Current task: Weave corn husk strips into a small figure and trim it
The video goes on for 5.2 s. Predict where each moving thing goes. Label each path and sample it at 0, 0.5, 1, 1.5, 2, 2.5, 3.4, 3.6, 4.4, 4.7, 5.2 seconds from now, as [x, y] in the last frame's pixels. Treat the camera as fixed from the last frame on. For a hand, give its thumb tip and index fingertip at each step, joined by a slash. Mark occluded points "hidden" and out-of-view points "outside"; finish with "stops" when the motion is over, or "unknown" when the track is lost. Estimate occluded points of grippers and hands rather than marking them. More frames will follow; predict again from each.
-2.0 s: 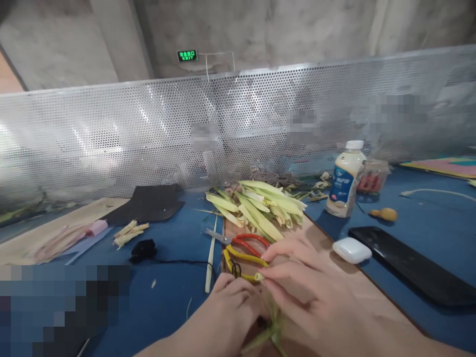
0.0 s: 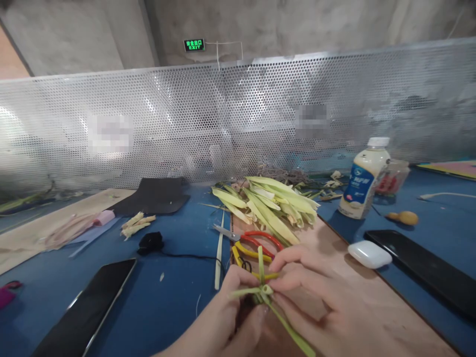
woven corn husk figure: [263, 293] [259, 287] [260, 293] [258, 296] [256, 297] [256, 299] [253, 302] [253, 303] [258, 314] [263, 316] [254, 320]
left hand: [268, 305]/[265, 300] [257, 294]/[263, 294] [262, 296]/[266, 295] [266, 295]/[259, 301] [270, 299]/[257, 303] [265, 303]/[254, 304] [259, 309]/[254, 306] [257, 314]/[255, 311] [265, 290]/[263, 289] [274, 314]/[270, 340] [270, 340]/[264, 352]
right hand: [281, 290]/[276, 296] [286, 298]/[264, 290] [280, 301]/[263, 300] [273, 292]/[267, 294] [270, 297]/[260, 296] [272, 308]/[257, 307] [261, 309]/[256, 315] [269, 318]/[259, 328] [271, 316]/[270, 337] [281, 317]/[291, 348] [288, 322]/[304, 346]

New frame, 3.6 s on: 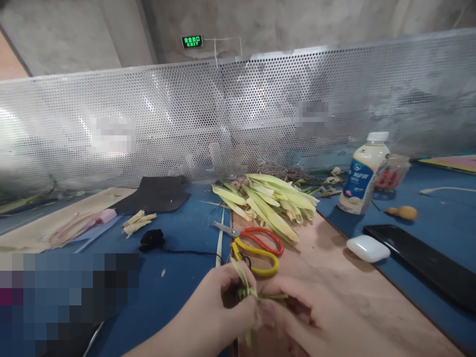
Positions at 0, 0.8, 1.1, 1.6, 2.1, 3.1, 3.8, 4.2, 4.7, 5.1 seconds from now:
woven corn husk figure: [251, 296] [257, 306] [262, 307] [252, 311] [220, 244] [224, 248] [219, 245] [222, 254] [237, 279] [235, 274]
short piece of black string: [246, 262] [246, 262] [246, 262] [246, 262] [242, 276] [248, 234] [270, 223] [313, 241] [265, 265] [256, 270]
left hand: [255, 306]/[253, 303] [263, 283]/[261, 282] [272, 305]/[268, 330] [268, 330]/[262, 341] [221, 244]/[223, 255] [226, 249]/[226, 263] [222, 242]/[222, 256] [227, 252]/[227, 264] [237, 285]/[238, 293] [237, 278]/[237, 286]
right hand: [267, 309]/[258, 319] [269, 308]/[268, 328] [279, 308]/[288, 337] [286, 313]/[301, 336] [252, 238]/[247, 243] [254, 217]/[256, 225] [288, 218]/[291, 225] [323, 219]/[329, 233] [257, 247]/[262, 258] [271, 213]/[269, 219]

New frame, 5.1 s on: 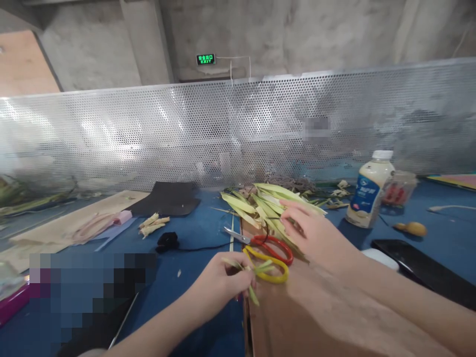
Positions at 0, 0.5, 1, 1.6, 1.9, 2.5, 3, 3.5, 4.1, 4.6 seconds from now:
woven corn husk figure: [251, 275] [252, 276] [256, 279] [261, 287] [260, 287] [256, 271] [257, 274] [260, 281] stops
short piece of black string: [271, 272] [260, 277] [261, 270] [264, 280] [262, 273] [258, 280] [260, 280] [265, 278] [263, 284] [262, 279]
left hand: [253, 279]/[253, 286] [258, 283]/[256, 294] [263, 282]/[258, 295] [261, 298]/[266, 307] [261, 290]/[264, 302] [256, 265]/[255, 279] [258, 273]/[257, 288] [263, 282]/[265, 300] [266, 281]/[263, 296] [267, 281]/[268, 293]
right hand: [283, 220]/[281, 226] [287, 290]/[271, 281] [283, 280]/[268, 278] [278, 273]/[264, 278] [275, 268]/[269, 280] [288, 277]/[274, 273] [287, 272]/[274, 265] [288, 282]/[274, 273] [284, 291]/[267, 294] [283, 297]/[270, 299]

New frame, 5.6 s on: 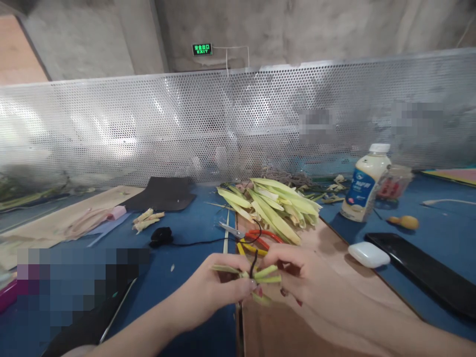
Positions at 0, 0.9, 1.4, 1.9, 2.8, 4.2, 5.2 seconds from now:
woven corn husk figure: [255, 279] [247, 301] [243, 292] [242, 292] [255, 290] [260, 265] [256, 261]
short piece of black string: [253, 266] [256, 281] [246, 293] [243, 291] [261, 289] [257, 262] [255, 257]
left hand: [260, 286]/[256, 298] [246, 305]/[249, 318] [246, 298]/[255, 308] [243, 295]/[253, 308] [257, 302]/[264, 310] [267, 274]/[270, 281] [263, 252]/[262, 252]
right hand: [270, 272]/[266, 283] [270, 276]/[278, 292] [264, 278]/[267, 290] [262, 275]/[264, 287] [266, 291]/[256, 285] [274, 259]/[265, 265] [276, 255]/[262, 247]

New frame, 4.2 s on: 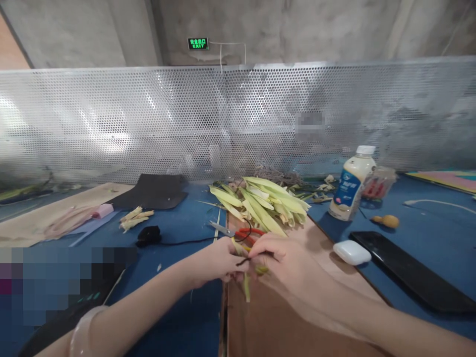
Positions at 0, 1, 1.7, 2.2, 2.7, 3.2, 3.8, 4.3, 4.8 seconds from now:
woven corn husk figure: [246, 264] [243, 260] [240, 249] [238, 243] [241, 242] [249, 252] [256, 274] [258, 292] [254, 289]
short piece of black string: [244, 261] [241, 256] [235, 254] [241, 235] [241, 232] [239, 238] [245, 289] [246, 309] [257, 310]
left hand: [254, 273]/[256, 280] [250, 251]/[249, 251] [245, 238]/[245, 244] [237, 235]/[234, 240] [239, 234]/[236, 235] [248, 244]/[248, 248] [257, 275]/[265, 287] [251, 288]/[267, 306] [243, 295]/[263, 307]
right hand: [261, 258]/[251, 264] [262, 254]/[249, 246] [264, 260]/[248, 254] [262, 249]/[251, 250] [264, 247]/[251, 250] [270, 244]/[259, 251] [272, 273]/[275, 275] [275, 285]/[273, 296] [271, 294]/[263, 298]

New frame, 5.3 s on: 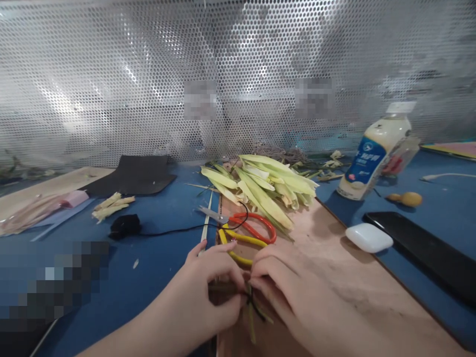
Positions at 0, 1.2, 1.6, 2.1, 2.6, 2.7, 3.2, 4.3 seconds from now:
short piece of black string: [253, 302] [248, 279] [250, 280] [247, 294] [249, 298] [249, 301] [249, 283] [247, 289]
left hand: [234, 295]/[242, 296] [241, 280]/[239, 283] [246, 280]/[243, 275] [245, 283]/[249, 290] [248, 294]/[253, 295] [250, 296]/[253, 298] [250, 286]/[247, 291] [248, 288]/[247, 292]
right hand: [259, 274]/[256, 290] [259, 275]/[251, 286] [261, 274]/[252, 284] [261, 273]/[252, 282] [260, 274]/[252, 286] [259, 274]/[250, 285] [273, 273]/[250, 266] [261, 296]/[258, 301]

